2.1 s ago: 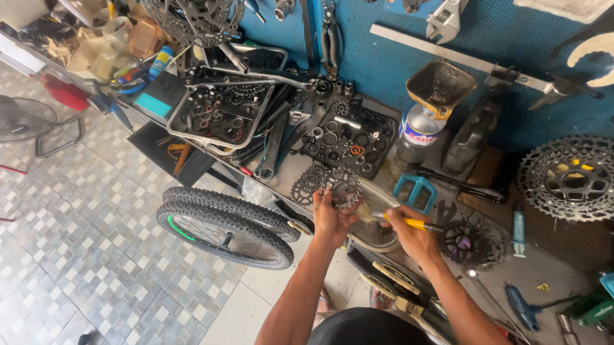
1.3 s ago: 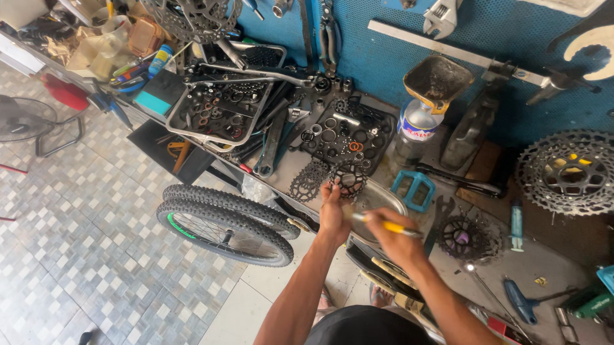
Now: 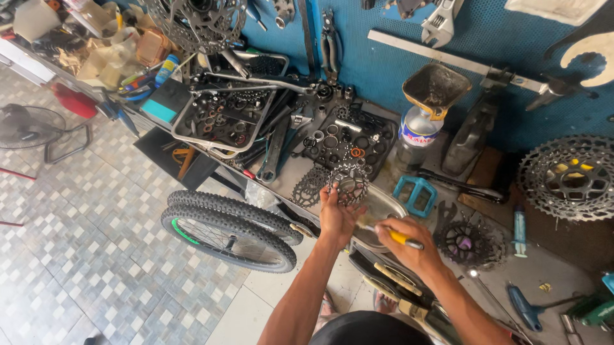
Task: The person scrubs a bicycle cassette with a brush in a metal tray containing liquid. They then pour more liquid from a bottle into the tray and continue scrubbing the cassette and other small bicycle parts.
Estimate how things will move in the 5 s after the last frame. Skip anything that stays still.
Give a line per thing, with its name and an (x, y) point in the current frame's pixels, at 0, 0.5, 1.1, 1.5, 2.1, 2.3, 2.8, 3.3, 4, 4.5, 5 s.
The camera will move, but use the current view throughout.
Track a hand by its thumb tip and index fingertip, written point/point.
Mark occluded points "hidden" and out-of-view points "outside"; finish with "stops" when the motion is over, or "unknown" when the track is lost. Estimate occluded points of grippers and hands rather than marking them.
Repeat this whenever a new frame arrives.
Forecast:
yellow-handled paintbrush: (389, 233) (397, 233) (397, 219) (402, 219) (398, 222) (385, 229) (391, 220) (403, 219) (394, 231) (396, 202) (383, 206)
small black sprocket: (347, 185) (353, 198) (355, 200) (354, 201) (350, 204) (354, 202) (354, 199) (352, 199) (349, 201) (351, 204) (359, 207)
left hand: (334, 188)/(336, 186) (345, 207)/(338, 192) (348, 209)/(344, 198) (343, 204)/(341, 196) (341, 202)/(343, 196) (340, 202)/(339, 199) (351, 211)/(341, 190) (348, 209)/(346, 198) (340, 198)/(341, 195) (351, 208)/(352, 196) (357, 211)/(357, 199)
right hand: (379, 233)/(377, 227) (389, 234)/(392, 233) (385, 214)/(386, 215) (387, 221)/(387, 214) (382, 226)/(381, 215) (376, 231)/(374, 222) (385, 214)/(379, 213) (386, 216)/(385, 211) (385, 235)/(382, 225) (380, 200)/(378, 196) (376, 202)/(374, 197)

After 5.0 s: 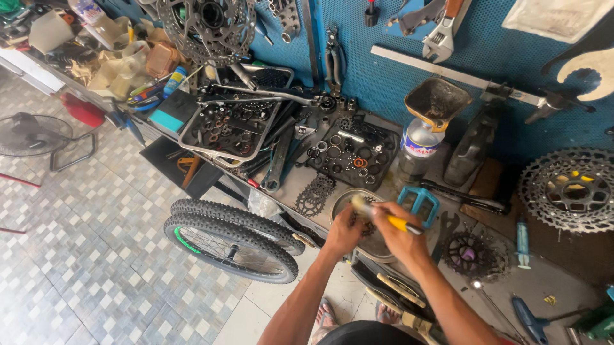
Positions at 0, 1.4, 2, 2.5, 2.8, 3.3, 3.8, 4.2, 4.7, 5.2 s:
yellow-handled paintbrush: (386, 216) (406, 229) (389, 218) (394, 220) (402, 216) (391, 216) (409, 218) (391, 235) (409, 228) (398, 216)
small black sprocket: (362, 217) (350, 205) (357, 207) (360, 219) (357, 215) (365, 218) (359, 209) (358, 204) (349, 204) (350, 205)
left hand: (359, 221)/(360, 209) (340, 204)/(343, 196) (342, 194)/(365, 198) (360, 219)/(360, 210) (352, 216)/(358, 206) (362, 212)/(367, 207) (353, 210)/(353, 196) (349, 207)/(345, 195) (340, 201)/(337, 197) (348, 215)/(345, 199)
right hand: (379, 212)/(377, 207) (393, 226)/(391, 224) (378, 215)/(374, 208) (382, 219)/(379, 212) (387, 211)/(387, 206) (385, 207)/(383, 203) (394, 211)/(394, 206) (379, 231)/(377, 226) (398, 225)/(399, 225) (384, 211)/(390, 214)

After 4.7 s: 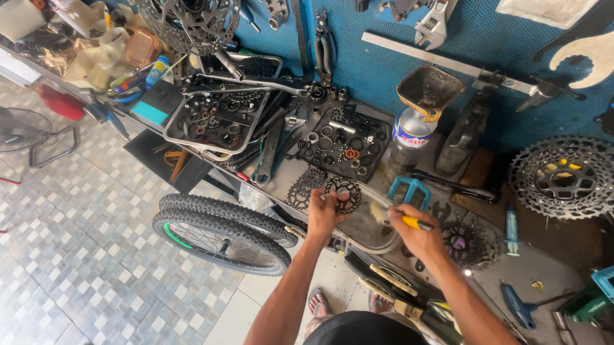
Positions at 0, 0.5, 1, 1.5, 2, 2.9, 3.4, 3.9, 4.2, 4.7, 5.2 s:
yellow-handled paintbrush: (401, 218) (391, 207) (382, 210) (373, 212) (390, 209) (380, 227) (370, 229) (386, 243) (398, 221) (381, 200) (389, 214)
small black sprocket: (342, 196) (343, 197) (352, 211) (351, 213) (351, 212) (348, 200) (348, 197) (338, 194) (344, 202) (347, 213) (360, 192)
left hand: (333, 193)/(329, 189) (341, 207)/(338, 190) (351, 215)/(350, 197) (349, 217)/(353, 205) (349, 216)/(348, 200) (343, 209)/(341, 195) (341, 201)/(336, 194) (340, 203)/(332, 185) (341, 208)/(343, 197) (343, 212)/(346, 203) (354, 195)/(360, 183)
right hand: (391, 216)/(391, 215) (376, 202)/(382, 205) (369, 206)/(368, 202) (365, 206)/(364, 200) (375, 203)/(376, 202) (370, 222)/(371, 220) (359, 225)/(360, 217) (375, 251)/(379, 232) (385, 220)/(387, 223) (372, 194)/(373, 204) (372, 199)/(379, 197)

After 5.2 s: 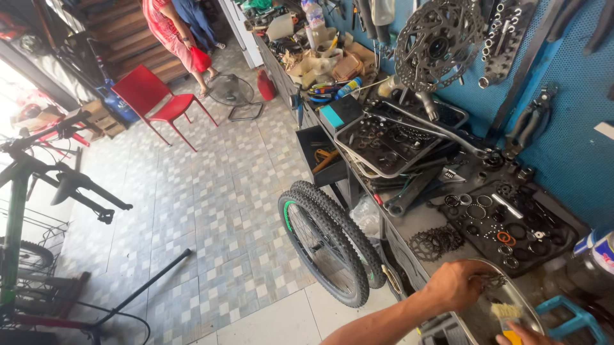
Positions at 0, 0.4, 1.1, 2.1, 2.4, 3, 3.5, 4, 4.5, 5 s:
yellow-handled paintbrush: (511, 329) outside outside outside outside outside outside (487, 335) (495, 328) (495, 328)
small black sprocket: (489, 282) (499, 292) (517, 313) (533, 295) (538, 288) (411, 229) (412, 246) (415, 246) stops
left hand: (480, 281)/(495, 272) (520, 313)/(545, 299) (500, 327)/(526, 323) (488, 300)/(512, 293) (495, 294)/(522, 289) (407, 219)/(404, 217) (401, 237)/(401, 236) (459, 252)/(452, 243) outside outside
right hand: (498, 299)/(508, 303) (509, 328)/(516, 315) outside/(514, 340) outside outside/(508, 344) outside/(510, 344) outside/(504, 329) outside/(483, 317) outside outside

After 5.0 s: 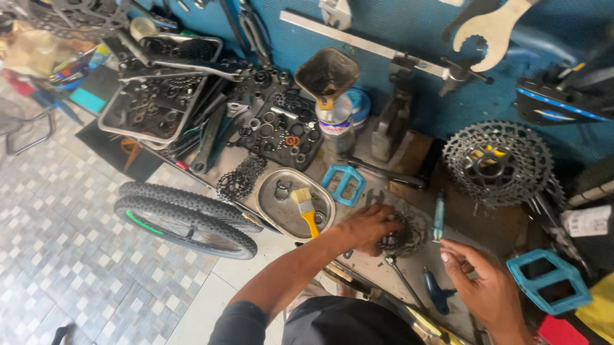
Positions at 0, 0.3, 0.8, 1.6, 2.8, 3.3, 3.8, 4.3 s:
yellow-handled paintbrush: (309, 214) (309, 214) (318, 219) (293, 200) (334, 207) (316, 205) (321, 204) (313, 225)
larger dark sprocket: (393, 233) (373, 202) (278, 196) (294, 203) (286, 187) (291, 191) (287, 190) (288, 184)
left hand: (380, 252)/(404, 224) (362, 206)/(370, 191) (269, 199)/(267, 192) (285, 198)/(290, 195) (274, 186)/(278, 176) (283, 199)/(280, 183) (283, 195)/(283, 186) (277, 187)/(279, 179)
right hand: (445, 258)/(445, 241) (415, 235)/(414, 218) (329, 223)/(314, 220) (301, 203)/(299, 187) (332, 207)/(332, 196) (316, 194)/(316, 203) (316, 199)/(318, 206) (316, 216)/(316, 215)

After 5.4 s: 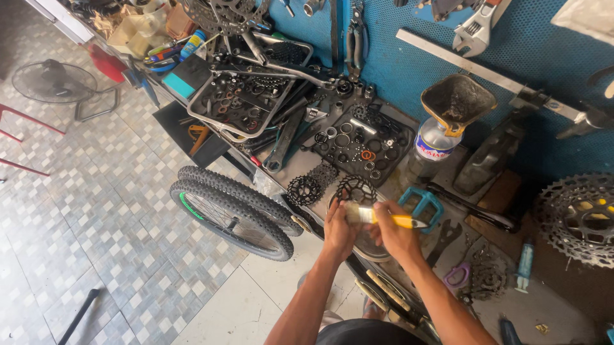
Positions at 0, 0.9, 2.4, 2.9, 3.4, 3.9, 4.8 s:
yellow-handled paintbrush: (384, 218) (399, 226) (389, 223) (380, 231) (392, 236) (402, 223) (402, 227)
larger dark sprocket: (354, 196) (339, 183) (354, 203) (356, 206) (342, 201) (346, 200) (353, 202)
left hand: (341, 204)/(344, 191) (324, 188)/(329, 179) (342, 204)/(340, 199) (340, 205)/(342, 204) (337, 204)/(330, 191) (335, 206)/(329, 195) (341, 201)/(345, 198)
right hand: (385, 203)/(379, 211) (391, 222)/(393, 221) (380, 214)/(382, 218) (374, 220)/(375, 222) (382, 237)/(388, 225) (384, 219)/(383, 217) (389, 223)/(390, 220)

